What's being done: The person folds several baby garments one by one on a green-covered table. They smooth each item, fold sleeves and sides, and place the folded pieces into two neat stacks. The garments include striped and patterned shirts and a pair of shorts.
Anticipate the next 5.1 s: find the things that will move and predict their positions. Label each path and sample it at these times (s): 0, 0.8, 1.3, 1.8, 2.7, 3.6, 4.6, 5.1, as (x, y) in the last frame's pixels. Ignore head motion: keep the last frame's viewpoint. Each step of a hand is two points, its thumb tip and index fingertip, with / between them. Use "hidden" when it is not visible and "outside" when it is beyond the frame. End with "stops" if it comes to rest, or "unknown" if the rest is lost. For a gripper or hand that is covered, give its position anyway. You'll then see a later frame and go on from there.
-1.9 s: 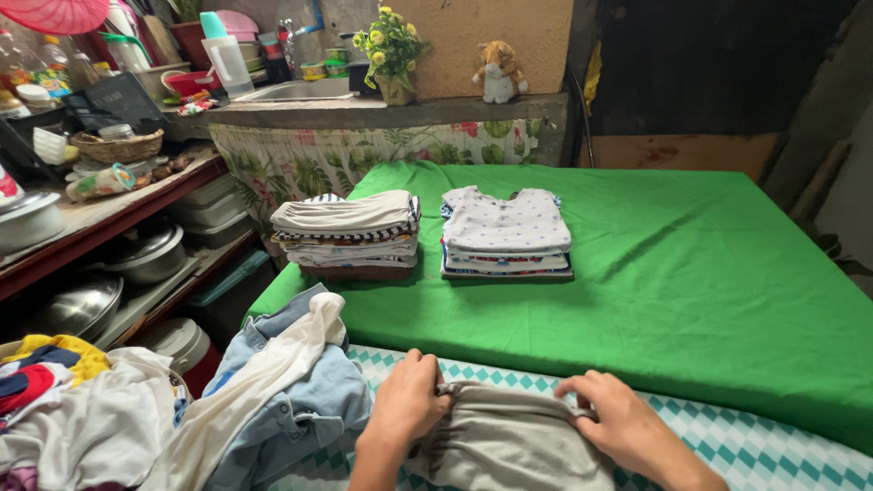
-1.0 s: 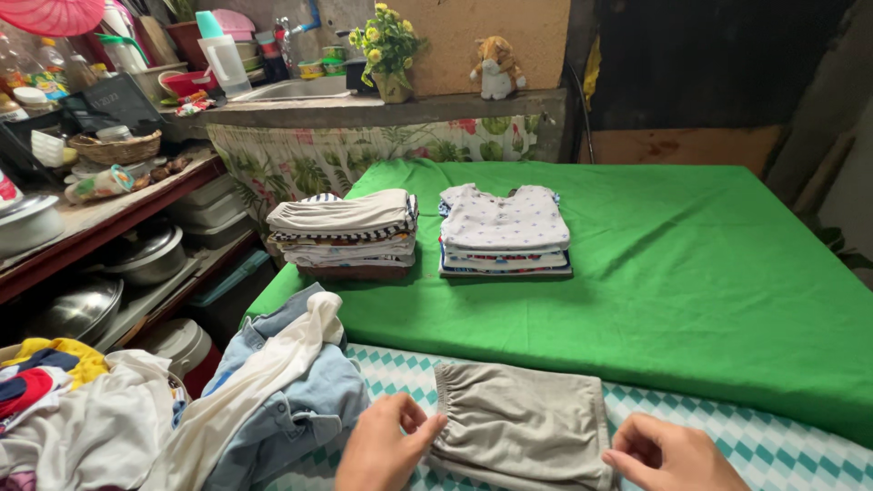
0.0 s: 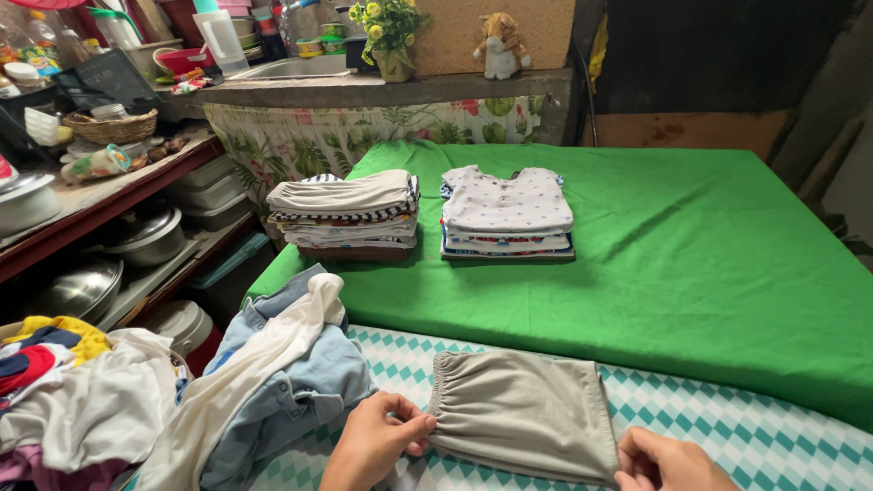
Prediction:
gray baby shorts: (521, 415) (521, 411) (532, 406) (527, 415) (513, 405) (324, 168) (339, 189) (338, 186)
left hand: (432, 419)/(419, 423) (490, 465)/(486, 457) (487, 374)/(481, 373) (513, 395)/(514, 371) (459, 392)/(430, 385) (240, 170)/(248, 155) (271, 179)/(276, 177) (264, 170)/(252, 167)
right hand: (621, 477)/(628, 468) (561, 485)/(557, 418) (523, 467)/(529, 466) (550, 392)/(536, 373) (570, 404)/(592, 375) (368, 148)/(363, 135) (368, 171)/(367, 165) (376, 169)/(379, 164)

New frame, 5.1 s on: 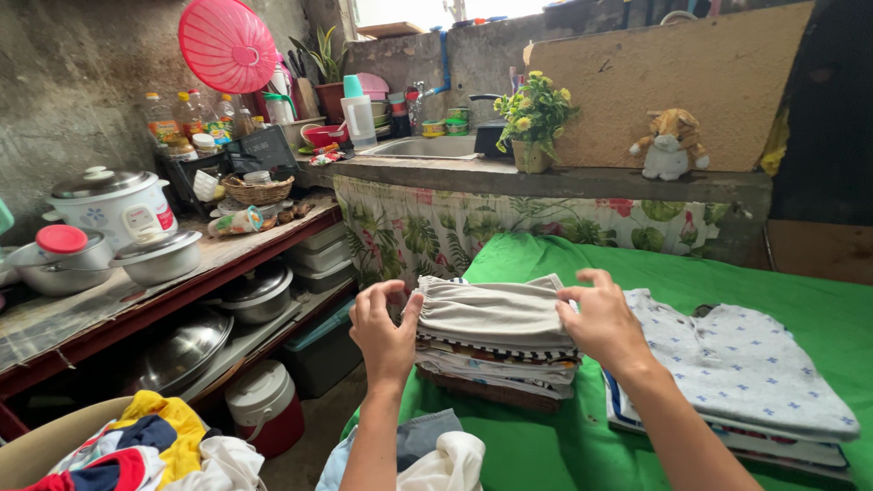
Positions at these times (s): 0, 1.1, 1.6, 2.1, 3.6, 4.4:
white onesie with blue sleeves: (442, 468) outside outside outside outside outside
left hand: (421, 296)/(405, 287) outside/(439, 486) outside outside outside outside
right hand: (558, 305)/(558, 294) outside outside outside outside outside

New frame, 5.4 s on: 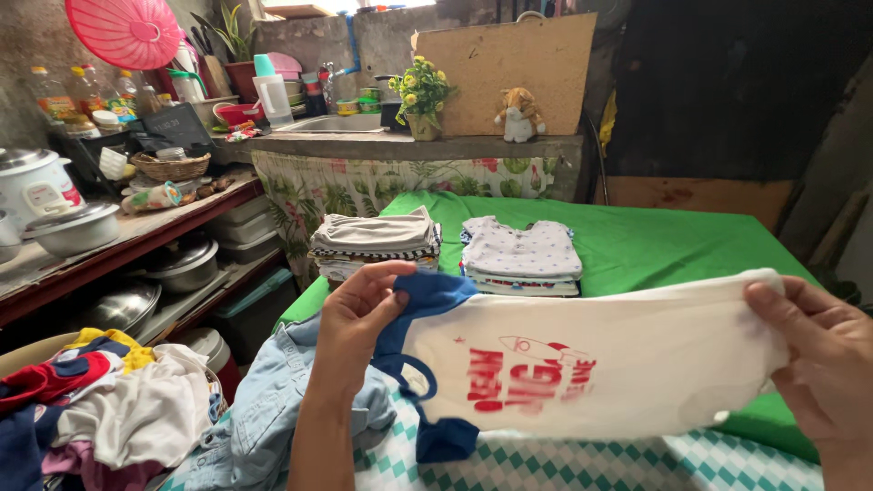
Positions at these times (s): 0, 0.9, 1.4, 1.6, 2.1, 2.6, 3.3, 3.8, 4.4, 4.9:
white onesie with blue sleeves: (580, 361) (545, 405) (543, 454) (543, 450) (556, 460) (562, 432) (558, 452) (573, 478) (555, 489) (562, 487)
left hand: (404, 297)/(405, 267) (395, 456)/(414, 444) outside outside (425, 463)/(399, 456) (472, 344)/(456, 344) (542, 458)/(518, 413) (539, 479)/(508, 421) outside outside
right hand: (764, 288)/(749, 289) (727, 483)/(722, 443) outside outside (696, 476)/(718, 466) (655, 397)/(679, 396) outside/(571, 452) outside outside outside

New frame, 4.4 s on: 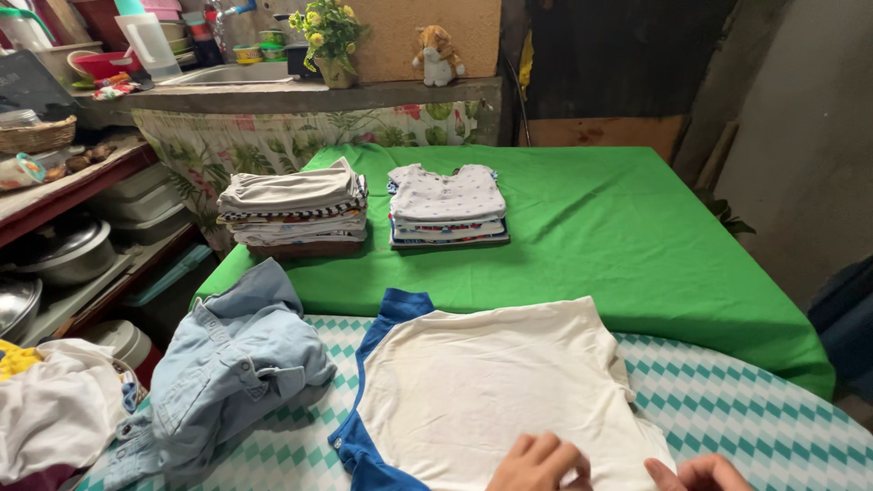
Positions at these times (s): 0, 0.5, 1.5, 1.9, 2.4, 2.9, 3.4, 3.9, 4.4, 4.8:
left hand: (585, 483)/(574, 476) (568, 484)/(564, 486) (603, 432)/(600, 424) (629, 361)/(616, 357) (579, 370)/(572, 366) (606, 361)/(586, 356) (609, 351)/(602, 344) (606, 333)/(598, 324) (626, 368)/(615, 369) (615, 351)/(604, 345)
right hand: (654, 453)/(678, 471) (654, 448)/(671, 458) (631, 385)/(642, 383) (650, 365)/(640, 363) (630, 385)/(645, 364) (624, 365)/(634, 364) (632, 364)/(634, 361) (635, 357)/(631, 356) stops

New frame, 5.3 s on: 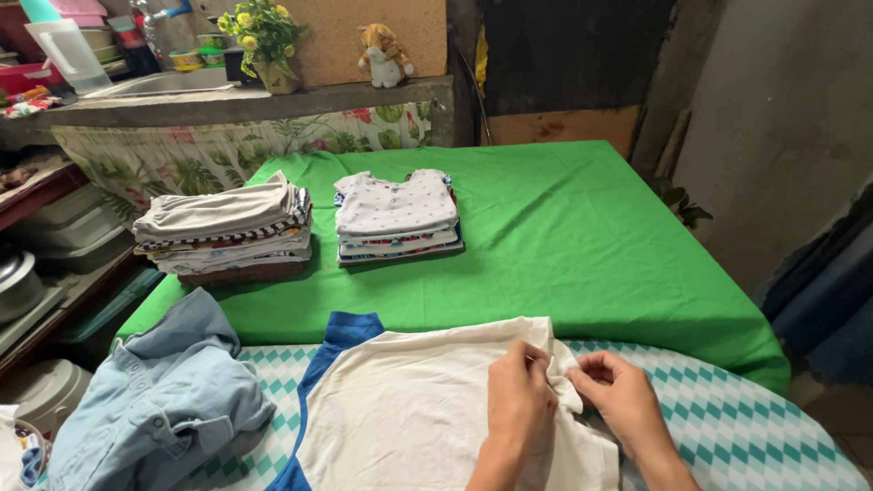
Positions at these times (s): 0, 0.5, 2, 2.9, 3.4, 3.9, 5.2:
white onesie with blue sleeves: (443, 416) (441, 419) (442, 416) (438, 420) (465, 427) (441, 427) (435, 422)
left hand: (542, 357)/(547, 361) (547, 357)/(537, 354) (552, 365)/(557, 373) (540, 363)/(545, 358) (411, 398)/(385, 360) outside (312, 455)/(302, 451)
right hand: (571, 372)/(573, 370) (577, 364)/(577, 368) (567, 377)/(563, 374) (594, 358)/(585, 356) (537, 401)/(553, 359) outside (560, 428)/(563, 413)

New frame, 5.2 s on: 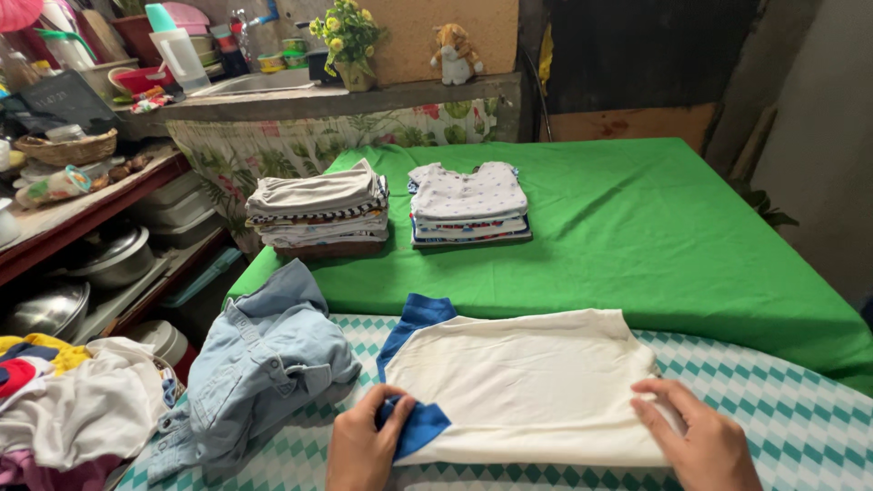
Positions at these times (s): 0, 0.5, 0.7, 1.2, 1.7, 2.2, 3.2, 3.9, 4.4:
left hand: (410, 398)/(400, 395) (415, 428)/(390, 423) (411, 426)/(389, 420) (508, 440)/(485, 391) (412, 322)/(404, 310) (413, 312)/(409, 310) (387, 326)/(381, 329) (375, 325)/(387, 318) (397, 327)/(381, 323)
right hand: (642, 407)/(644, 395) (645, 450)/(650, 426) (642, 441)/(652, 407) (525, 479)/(515, 413) (615, 335)/(614, 302) (603, 327)/(600, 318) (492, 417)/(492, 356) (425, 360)/(422, 350) (411, 384)/(402, 356)

